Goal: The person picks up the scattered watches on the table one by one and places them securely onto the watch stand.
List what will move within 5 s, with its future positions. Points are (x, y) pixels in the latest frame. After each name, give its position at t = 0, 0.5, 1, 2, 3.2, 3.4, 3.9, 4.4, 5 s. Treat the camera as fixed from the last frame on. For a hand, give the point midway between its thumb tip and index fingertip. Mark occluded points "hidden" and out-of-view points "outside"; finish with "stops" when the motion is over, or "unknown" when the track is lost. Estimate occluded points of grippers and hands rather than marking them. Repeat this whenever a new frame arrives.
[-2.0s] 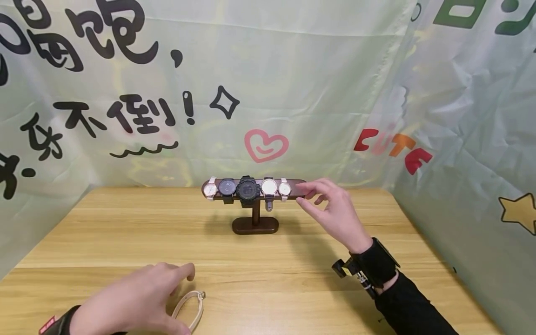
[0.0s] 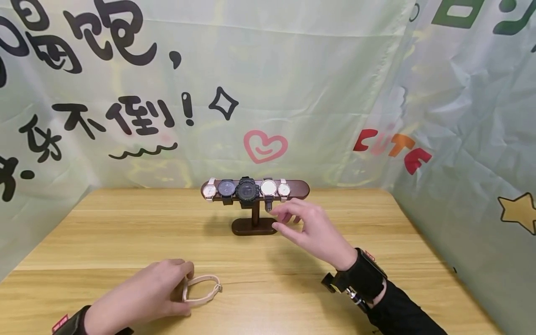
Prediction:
beige strap watch with white dial: (199, 289) (201, 288) (206, 285) (242, 273) (251, 254) (254, 253) (251, 249) (244, 234) (237, 239)
left hand: (194, 302) (194, 300) (200, 292) (238, 277) (255, 260) (258, 259) (258, 253) (234, 232) (235, 228)
right hand: (276, 223) (273, 226) (266, 236) (248, 263) (259, 245) (263, 243) (267, 242) (265, 243) (255, 254)

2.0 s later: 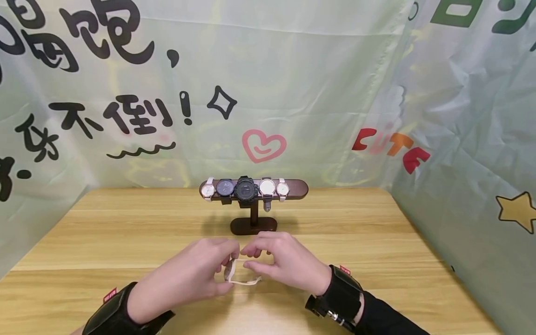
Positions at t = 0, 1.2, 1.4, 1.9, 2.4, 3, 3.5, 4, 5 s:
beige strap watch with white dial: (240, 273) (249, 254) (252, 252) (250, 248) (242, 233) (235, 239) (242, 247) (244, 249) (275, 216)
left hand: (237, 277) (253, 259) (256, 258) (256, 253) (233, 232) (233, 228) (242, 237) (242, 240) (202, 197)
right hand: (247, 262) (258, 245) (262, 243) (265, 242) (263, 242) (254, 254) (247, 249) (245, 252) (278, 217)

